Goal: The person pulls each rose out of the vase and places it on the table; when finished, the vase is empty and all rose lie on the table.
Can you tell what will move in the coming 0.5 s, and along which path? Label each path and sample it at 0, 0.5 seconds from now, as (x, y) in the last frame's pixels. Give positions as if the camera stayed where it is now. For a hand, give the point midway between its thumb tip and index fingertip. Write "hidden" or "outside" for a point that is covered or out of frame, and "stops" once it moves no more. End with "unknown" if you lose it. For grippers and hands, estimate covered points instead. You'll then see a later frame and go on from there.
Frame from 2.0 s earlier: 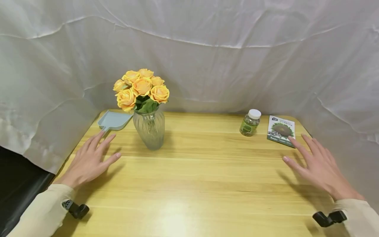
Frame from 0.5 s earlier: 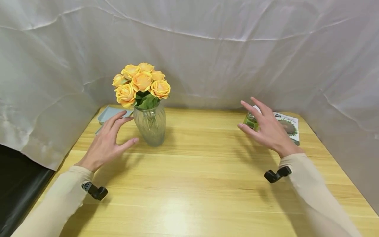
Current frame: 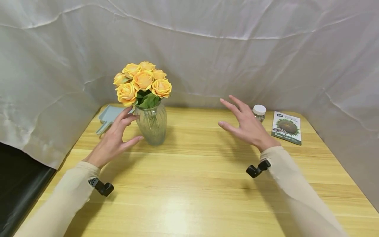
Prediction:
right hand: (221, 112) (198, 112)

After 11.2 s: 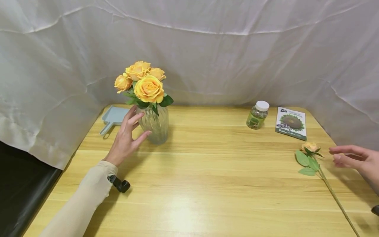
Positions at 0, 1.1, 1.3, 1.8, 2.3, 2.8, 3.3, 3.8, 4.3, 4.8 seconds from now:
yellow rose: (149, 89) (149, 89) (149, 89) (149, 89) (149, 89) (149, 89) (135, 89) (124, 88) (116, 88) (150, 71)
right hand: (332, 152) (271, 115) (254, 112) (212, 117) (182, 118) (161, 115) (148, 113) (141, 111) (136, 112) (149, 95)

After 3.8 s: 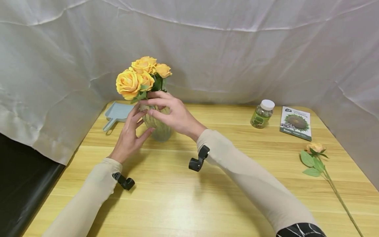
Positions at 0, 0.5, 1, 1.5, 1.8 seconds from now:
yellow rose: (129, 84) (121, 84) (156, 67) (181, 42) (199, 25)
right hand: (146, 107) (141, 108) (155, 91) (168, 74) (179, 62)

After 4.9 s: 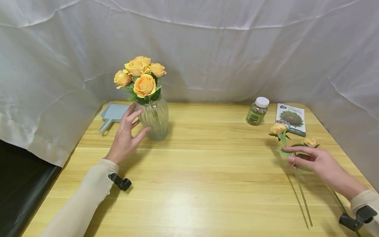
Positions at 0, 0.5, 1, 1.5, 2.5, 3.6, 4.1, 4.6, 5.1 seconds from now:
yellow rose: (278, 130) (280, 143) stops
right hand: (288, 153) (289, 165) (289, 164) (294, 164) (280, 131) (214, 107) (184, 98) (160, 102) (147, 103)

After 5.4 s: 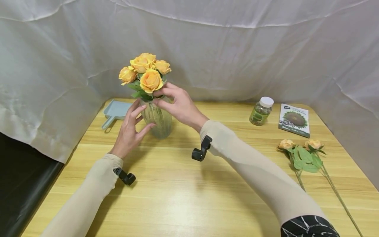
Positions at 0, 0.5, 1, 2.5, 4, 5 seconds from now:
yellow rose: (151, 80) (163, 65) (188, 38) (268, 51) (269, 129) (264, 144)
right hand: (154, 99) (160, 84) (178, 61) (255, 74) (270, 143) (266, 157)

